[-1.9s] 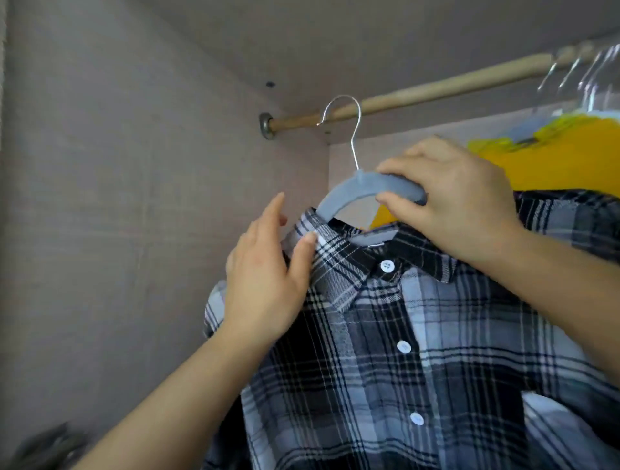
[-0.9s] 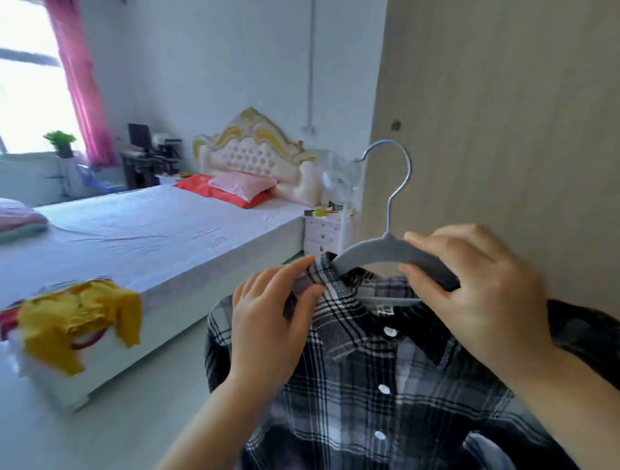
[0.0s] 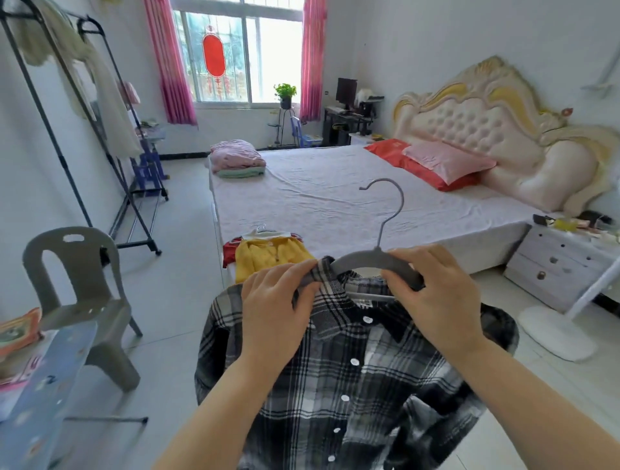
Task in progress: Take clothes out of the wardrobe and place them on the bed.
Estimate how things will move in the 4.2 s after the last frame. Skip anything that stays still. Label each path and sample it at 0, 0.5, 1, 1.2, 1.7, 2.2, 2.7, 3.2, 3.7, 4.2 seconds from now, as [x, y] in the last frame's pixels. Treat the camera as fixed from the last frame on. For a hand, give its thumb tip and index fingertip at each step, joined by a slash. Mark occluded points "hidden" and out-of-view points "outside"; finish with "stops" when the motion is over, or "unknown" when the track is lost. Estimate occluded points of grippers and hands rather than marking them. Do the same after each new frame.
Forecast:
black and white plaid shirt on hanger: [354, 378] [327, 245] [285, 206] [279, 200] [273, 205] [272, 216] [283, 201] [283, 201] hidden hidden
left hand: [316, 281]/[313, 260] [292, 218]/[291, 204] [269, 193]/[268, 186] [264, 190]/[264, 185] [253, 189]/[252, 185] [256, 195]/[254, 192] [288, 183]/[290, 179] [361, 213]/[376, 210] [416, 400]/[471, 428] unknown
right hand: [384, 270]/[391, 253] [330, 202]/[330, 191] [294, 187]/[294, 178] [289, 185]/[288, 178] [271, 183]/[271, 182] [277, 202]/[277, 202] [309, 194]/[313, 190] [369, 249]/[387, 250] outside unknown

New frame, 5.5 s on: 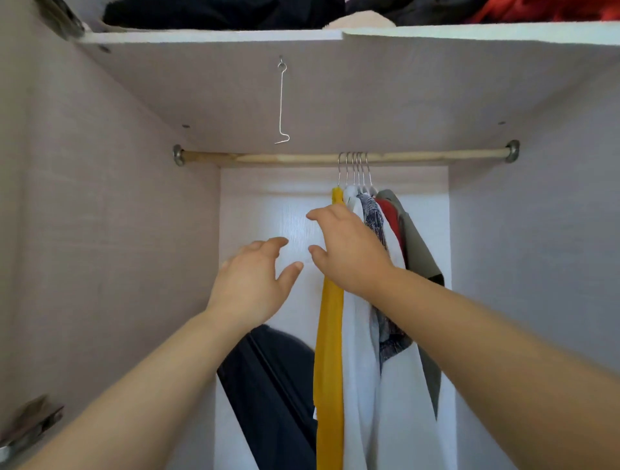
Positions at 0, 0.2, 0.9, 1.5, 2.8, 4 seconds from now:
yellow ribbed sweater on hanger: [329, 349] [329, 349] [336, 278] [329, 273] outside hidden
left hand: [300, 254]/[287, 227] [290, 237]/[280, 215] [295, 243]/[287, 225] [289, 243]/[276, 223] unknown
right hand: [309, 240]/[306, 206] [317, 221]/[314, 193] [328, 209]/[335, 189] [326, 189]/[328, 177] outside unknown

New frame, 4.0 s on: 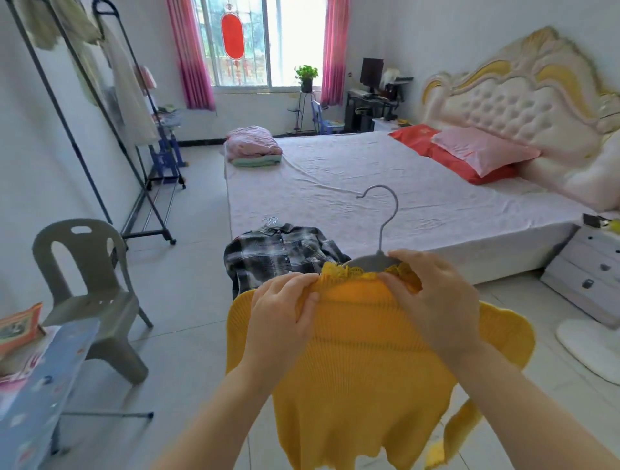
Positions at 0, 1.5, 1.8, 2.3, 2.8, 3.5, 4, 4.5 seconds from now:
yellow ribbed sweater on hanger: [363, 368] [286, 195] [296, 204] stops
left hand: [315, 290]/[317, 274] [266, 186]/[263, 184] [268, 195]/[263, 194] [294, 188]/[294, 187] [348, 213]/[356, 215] outside unknown
right hand: [377, 274]/[391, 253] [282, 183]/[284, 175] [290, 200]/[292, 197] [316, 197]/[320, 195] [363, 235]/[380, 236] outside unknown

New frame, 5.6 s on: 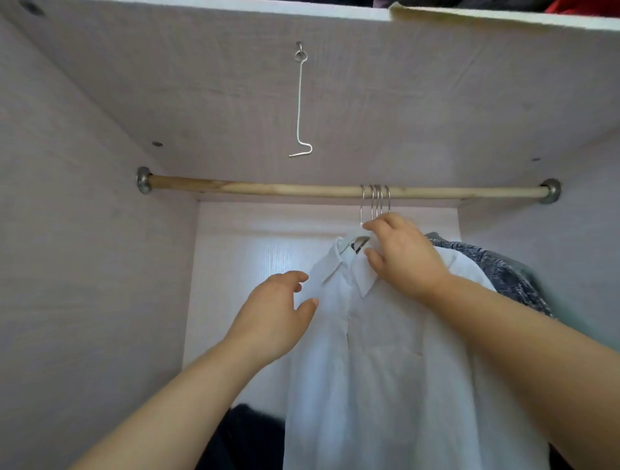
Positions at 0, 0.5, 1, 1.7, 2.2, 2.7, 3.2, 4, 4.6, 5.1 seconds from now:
white collared shirt on hanger: [378, 368] [365, 337] [326, 344] outside hidden hidden hidden hidden hidden hidden
left hand: [314, 286]/[307, 258] [315, 272]/[309, 245] [268, 252]/[264, 224] outside unknown
right hand: [368, 245]/[364, 219] [368, 233]/[369, 218] [325, 232]/[322, 220] outside unknown

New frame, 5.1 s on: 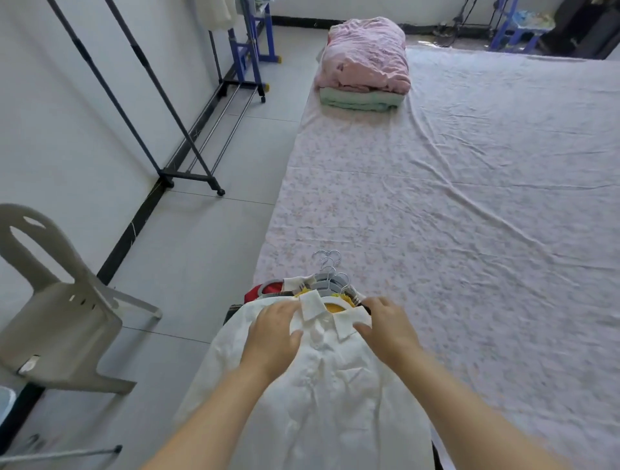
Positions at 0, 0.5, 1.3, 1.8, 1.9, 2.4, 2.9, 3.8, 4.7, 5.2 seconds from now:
white collared shirt on hanger: [320, 397] [318, 378] stops
left hand: [299, 325]/[301, 295] [377, 340]/[386, 313] unknown
right hand: [355, 316]/[362, 294] [437, 371]/[453, 353] unknown

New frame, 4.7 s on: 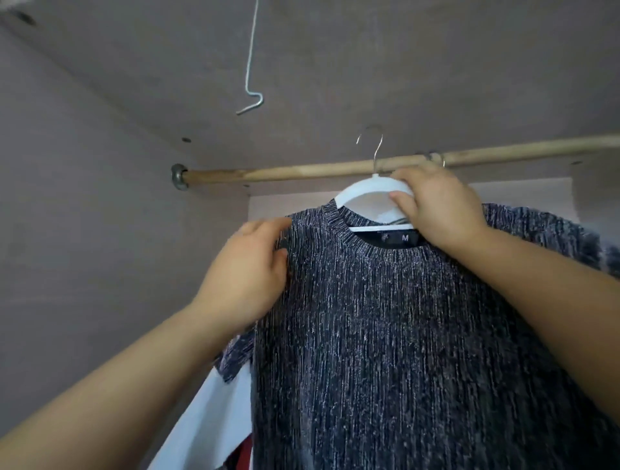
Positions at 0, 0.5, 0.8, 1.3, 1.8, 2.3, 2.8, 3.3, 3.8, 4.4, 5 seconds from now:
dark grey speckled T-shirt on hanger: [407, 349] outside outside hidden hidden hidden hidden hidden hidden hidden hidden
left hand: [282, 241]/[289, 205] outside/[9, 410] unknown
right hand: [388, 187]/[388, 171] [176, 367]/[174, 327] outside unknown

